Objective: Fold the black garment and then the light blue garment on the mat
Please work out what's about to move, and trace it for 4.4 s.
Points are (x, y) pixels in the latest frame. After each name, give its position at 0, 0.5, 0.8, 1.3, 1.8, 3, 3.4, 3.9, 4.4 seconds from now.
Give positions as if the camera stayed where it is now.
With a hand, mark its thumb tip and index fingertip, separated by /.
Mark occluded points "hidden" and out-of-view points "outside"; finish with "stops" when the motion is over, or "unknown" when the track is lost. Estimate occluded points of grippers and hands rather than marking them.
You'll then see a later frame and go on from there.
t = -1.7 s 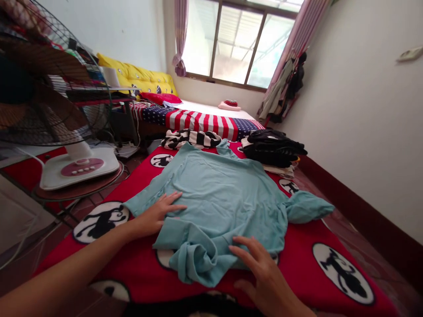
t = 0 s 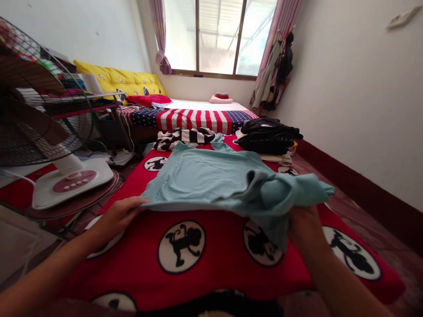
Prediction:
light blue hooded top: (221, 183) (219, 176) (217, 178) (218, 178) (218, 177) (215, 174) (216, 171) (216, 180) (216, 177)
left hand: (144, 208)/(151, 207) (176, 166)/(174, 167) (181, 171)/(177, 171) (180, 169)/(176, 171) (180, 170)/(177, 171) (166, 178)/(164, 177) (157, 166)/(159, 170) (161, 175)/(158, 180) (164, 169)/(160, 165)
right hand: (270, 199)/(272, 185) (253, 151)/(255, 149) (248, 166)/(253, 169) (248, 165)/(252, 169) (248, 165)/(251, 170) (258, 185)/(263, 183) (269, 180)/(271, 184) (277, 204)/(279, 204) (234, 198)/(232, 182)

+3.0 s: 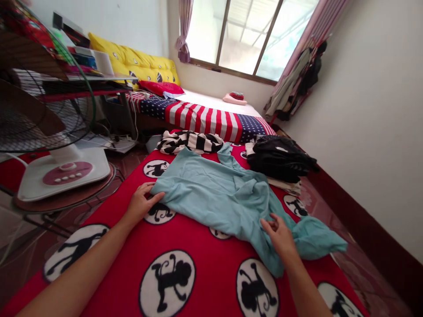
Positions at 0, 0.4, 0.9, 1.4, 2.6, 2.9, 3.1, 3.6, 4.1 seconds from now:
light blue hooded top: (218, 199) (220, 198) (218, 209) (218, 203) (218, 201) (218, 199) (219, 199) (217, 195) (224, 199)
left hand: (165, 193)/(162, 189) (157, 179)/(158, 180) (159, 188)/(155, 190) (164, 181)/(160, 173) (230, 241)/(239, 231) (229, 241)/(238, 233) (230, 240)/(238, 235) (220, 216)/(220, 197) (221, 218)/(223, 196)
right hand: (262, 218)/(267, 213) (276, 217)/(277, 220) (280, 247)/(281, 245) (234, 228)/(234, 208) (261, 202)/(267, 211) (254, 197)/(255, 194) (268, 193)/(263, 194) (255, 202)/(251, 197) (232, 244)/(227, 239)

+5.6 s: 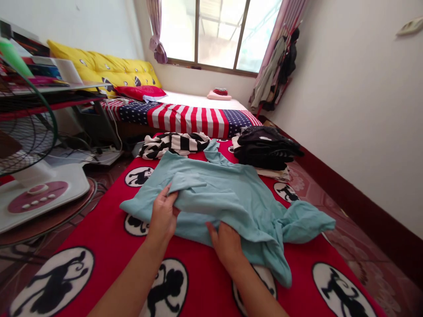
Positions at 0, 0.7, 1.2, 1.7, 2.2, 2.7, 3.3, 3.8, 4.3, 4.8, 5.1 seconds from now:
light blue hooded top: (215, 198) (215, 203) (213, 202) (208, 204) (208, 200) (207, 201) (211, 201) (213, 203) (214, 199) (220, 199) (218, 198)
left hand: (180, 188)/(176, 180) (163, 195)/(167, 190) (158, 199)/(159, 189) (169, 215)/(162, 224) (240, 259)/(247, 256) (277, 282)/(276, 246) (250, 251)/(262, 243) (234, 241)/(238, 241) (223, 224)/(228, 226) (217, 205)/(215, 204) (222, 205)/(214, 209)
right hand: (210, 224)/(214, 213) (212, 225)/(217, 216) (224, 236)/(225, 224) (275, 253)/(279, 233) (281, 232)/(284, 238) (278, 232)/(278, 233) (282, 239)/(274, 240) (258, 228)/(261, 237) (243, 209)/(245, 215) (234, 212)/(234, 212) (236, 216)/(235, 213)

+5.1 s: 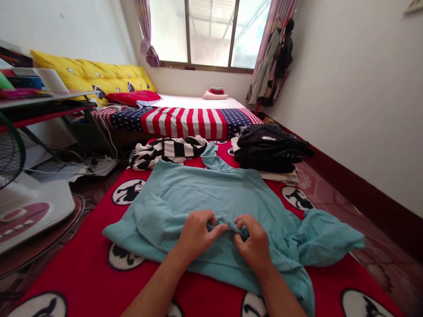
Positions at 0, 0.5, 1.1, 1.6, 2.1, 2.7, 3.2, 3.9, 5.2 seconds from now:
light blue hooded top: (218, 213) (218, 217) (217, 217) (215, 221) (216, 220) (214, 221) (215, 225) (218, 219) (215, 216)
left hand: (224, 223)/(215, 227) (214, 211)/(213, 218) (205, 217)/(204, 203) (182, 216)/(181, 212) (160, 208)/(158, 197) (153, 229)/(158, 216) (133, 221)/(149, 212) (209, 235)/(216, 217) (239, 247)/(244, 224)
right hand: (241, 234)/(239, 232) (239, 231)/(238, 229) (238, 221)/(238, 224) (237, 222)/(237, 223) (237, 222)/(237, 222) (230, 256)/(228, 251) (236, 260)/(230, 258) (196, 249)/(201, 218) (207, 241)/(219, 212)

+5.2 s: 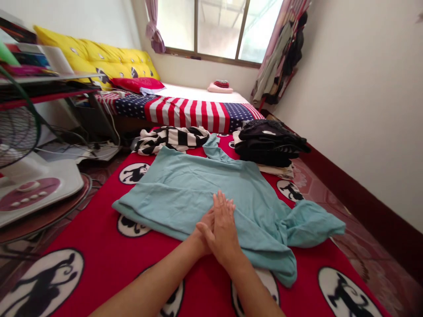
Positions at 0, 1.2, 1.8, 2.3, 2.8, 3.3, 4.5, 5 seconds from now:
left hand: (234, 226)/(241, 208) (168, 202)/(160, 187) (161, 186)/(163, 185) (219, 216)/(223, 198) (218, 214)/(221, 198) (218, 212)/(219, 197) (198, 198)/(202, 189) (195, 197)/(197, 183)
right hand: (207, 218)/(219, 195) (220, 229)/(233, 207) (222, 228)/(234, 208) (221, 228)/(234, 208) (241, 162)/(239, 159) unknown

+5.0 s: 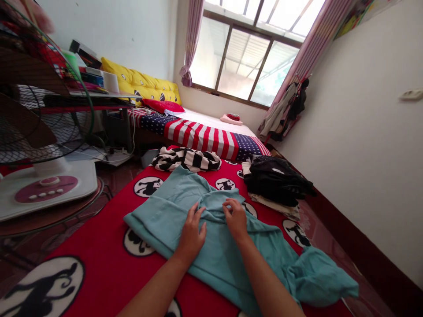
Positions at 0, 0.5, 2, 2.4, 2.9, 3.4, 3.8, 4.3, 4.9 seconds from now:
light blue hooded top: (217, 233) (217, 235) (222, 234) (222, 230) (220, 235) (219, 233) (218, 235) (223, 238) (208, 232)
left hand: (202, 222)/(206, 208) (202, 223)/(209, 212) (194, 183)/(205, 176) (188, 174)/(199, 172) (180, 173)/(184, 176) (175, 180)/(182, 180) (184, 192)/(189, 190) (196, 199)/(200, 202) (194, 206)/(200, 206)
right hand: (224, 206)/(221, 205) (222, 207)/(220, 205) (242, 240)/(231, 220) (239, 235)/(232, 225) (253, 236)/(249, 234) (242, 238)/(240, 243) (242, 238)/(240, 242) (245, 238)/(243, 243) (213, 212)/(210, 207)

